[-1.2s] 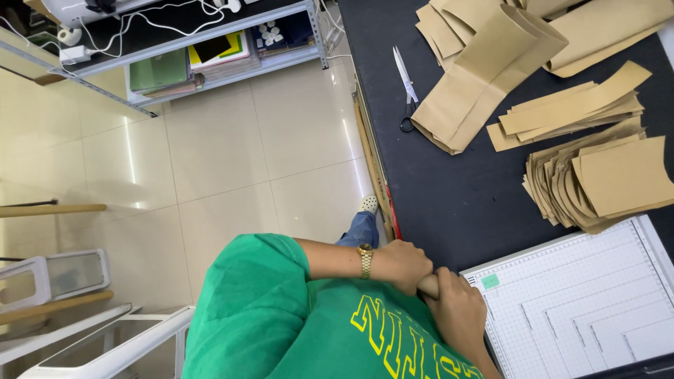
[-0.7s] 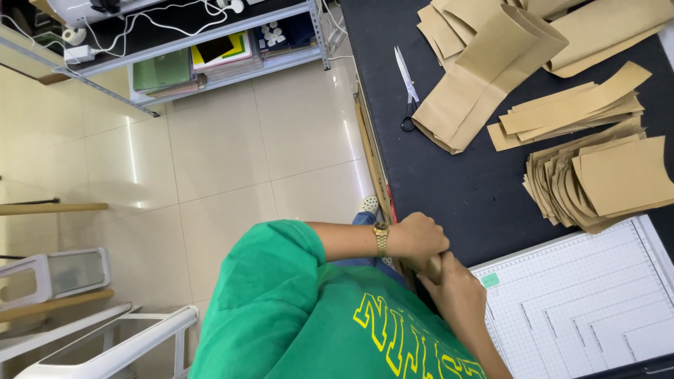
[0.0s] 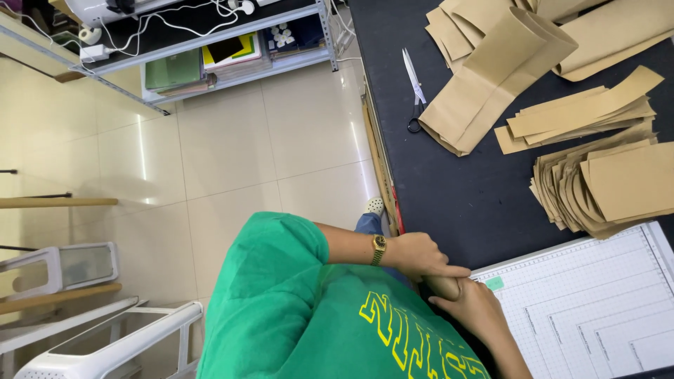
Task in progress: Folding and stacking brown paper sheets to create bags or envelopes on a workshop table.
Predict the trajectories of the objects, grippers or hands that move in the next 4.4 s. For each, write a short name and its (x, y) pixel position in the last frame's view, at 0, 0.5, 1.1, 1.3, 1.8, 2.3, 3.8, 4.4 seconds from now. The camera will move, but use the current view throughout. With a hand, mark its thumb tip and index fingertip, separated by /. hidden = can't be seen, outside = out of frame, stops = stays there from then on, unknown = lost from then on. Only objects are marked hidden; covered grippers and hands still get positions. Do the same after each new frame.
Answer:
square brown paper sheet: (443, 285) (435, 284) (432, 286) (432, 291) (530, 239) (606, 193) (657, 165) (667, 144)
left hand: (428, 277)/(469, 274) (422, 285)/(426, 279) (420, 288)/(419, 285) (423, 277)/(423, 277) (529, 233)/(516, 221) (580, 168)/(587, 163) (638, 176)/(641, 181) (518, 31)/(521, 28)
right hand: (431, 302)/(450, 290) (435, 293)/(443, 287) (436, 293)/(441, 286) (430, 301)/(433, 294) (518, 246)/(585, 250) (636, 223)/(653, 216) (590, 250)/(592, 239) (543, 227)/(541, 218)

